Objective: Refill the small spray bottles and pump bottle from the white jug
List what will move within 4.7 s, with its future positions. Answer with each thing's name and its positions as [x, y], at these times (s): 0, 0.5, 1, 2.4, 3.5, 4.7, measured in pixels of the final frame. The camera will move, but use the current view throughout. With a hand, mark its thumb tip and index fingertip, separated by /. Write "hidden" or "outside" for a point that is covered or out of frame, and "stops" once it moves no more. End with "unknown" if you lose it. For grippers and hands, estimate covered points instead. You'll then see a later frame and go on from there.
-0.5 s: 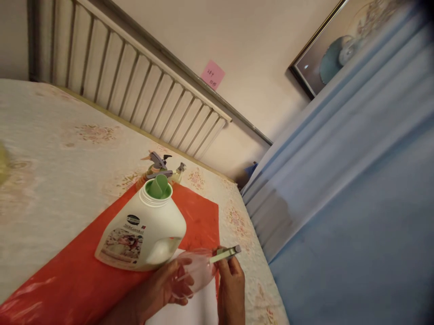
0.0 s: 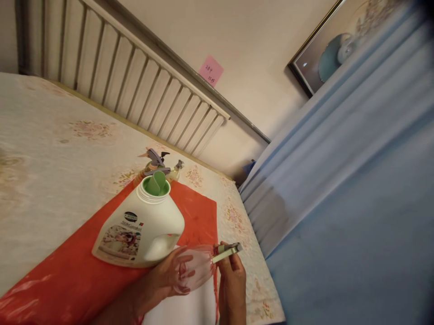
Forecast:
left hand: [180, 272]/[185, 246] [178, 257]/[189, 257] [177, 253]/[188, 262] [177, 257]/[190, 261] [181, 268]/[189, 252] [176, 254]/[188, 256]

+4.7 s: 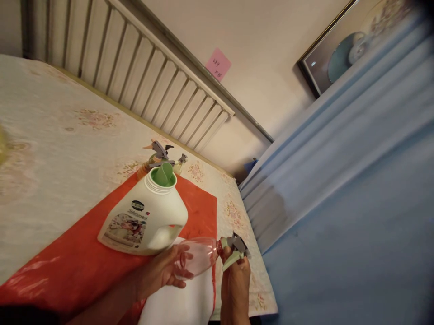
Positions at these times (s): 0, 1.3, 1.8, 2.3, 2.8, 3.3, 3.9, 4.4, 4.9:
clear pink bottle: [197, 255] [198, 255] [197, 256] [200, 265] [201, 269] [201, 267] [197, 256] [198, 263] [201, 273]
grey and pale green trigger spray head with tube: [237, 246] [263, 249] [281, 250] [278, 235] [200, 219] [191, 220] stops
left hand: [178, 244]/[189, 247] [181, 251]/[188, 250] [181, 251]/[188, 250] [182, 261]/[191, 258] [182, 267]/[192, 260] [182, 267]/[193, 257] [182, 254]/[191, 252] [182, 264]/[192, 257] [187, 273]/[190, 255]
right hand: [228, 246]/[228, 240] [255, 245]/[258, 240] [269, 244]/[270, 242] [268, 232]/[268, 233] [202, 221]/[203, 221] [192, 222]/[192, 220] [224, 248]/[220, 240] [199, 277]/[206, 249] [201, 287]/[210, 255]

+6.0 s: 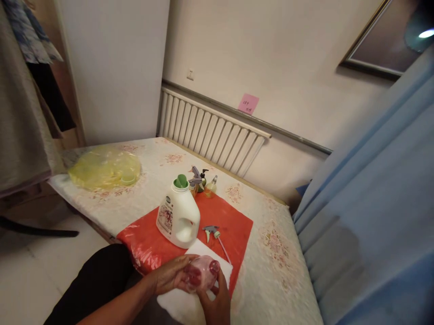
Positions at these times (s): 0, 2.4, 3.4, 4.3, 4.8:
white jug with green spout: [178, 215] [177, 212] [217, 227] [219, 289] [215, 281]
clear pink bottle: [202, 273] [184, 274] [181, 272] [175, 235] [174, 237]
left hand: [190, 255]/[199, 258] [181, 289]/[192, 262] [180, 279]/[189, 255] [173, 244]/[179, 221] [174, 247]/[179, 221]
right hand: [200, 284]/[213, 264] [182, 217]/[186, 214] [224, 225]/[231, 225] [221, 275]/[232, 272] [214, 270]/[220, 249]

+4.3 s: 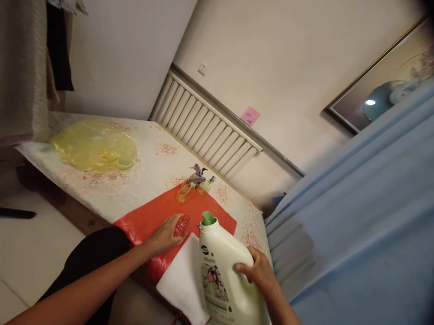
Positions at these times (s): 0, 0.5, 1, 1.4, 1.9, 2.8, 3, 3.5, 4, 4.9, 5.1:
white jug with green spout: [229, 275] [223, 269] [219, 259] [214, 251] [214, 249] [215, 249] [215, 249] stops
clear pink bottle: [180, 228] [179, 230] [174, 228] stops
left hand: [179, 236]/[184, 215] [179, 239]/[184, 215] [178, 219]/[186, 211] [178, 219]/[188, 215] [182, 221]/[190, 218] stops
right hand: [235, 264]/[242, 262] [228, 260]/[229, 243] [226, 258]/[224, 242] [224, 248]/[220, 241] [224, 242]/[220, 237] [225, 242]/[222, 234] stops

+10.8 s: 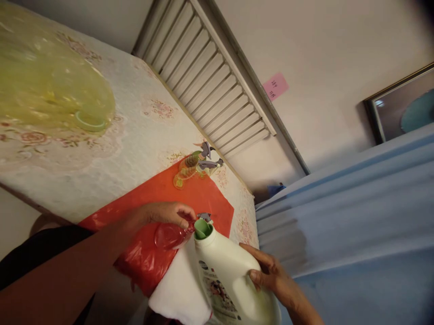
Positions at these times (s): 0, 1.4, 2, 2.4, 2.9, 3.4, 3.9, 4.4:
white jug with green spout: [233, 278] [224, 211] [186, 195] stops
clear pink bottle: [173, 235] [183, 242] [182, 257] [182, 253] [183, 251] [182, 249] [184, 251] [185, 253]
grey and pale green trigger spray head with tube: [205, 217] [205, 217] [205, 217] [205, 217] [208, 219] [223, 215] [258, 236] [252, 232]
left hand: [188, 230]/[195, 224] [180, 257]/[192, 229] [174, 274]/[191, 244] [181, 262]/[191, 238] [184, 256]/[194, 237] [184, 260]/[190, 233] [182, 266]/[190, 236] [183, 268]/[190, 238]
right hand: [250, 273]/[238, 249] [238, 220]/[241, 210] [201, 208]/[208, 198] [214, 214]/[216, 201] [211, 223]/[211, 218] [225, 219]/[224, 218] [253, 240]/[252, 231] [245, 236]/[244, 225]

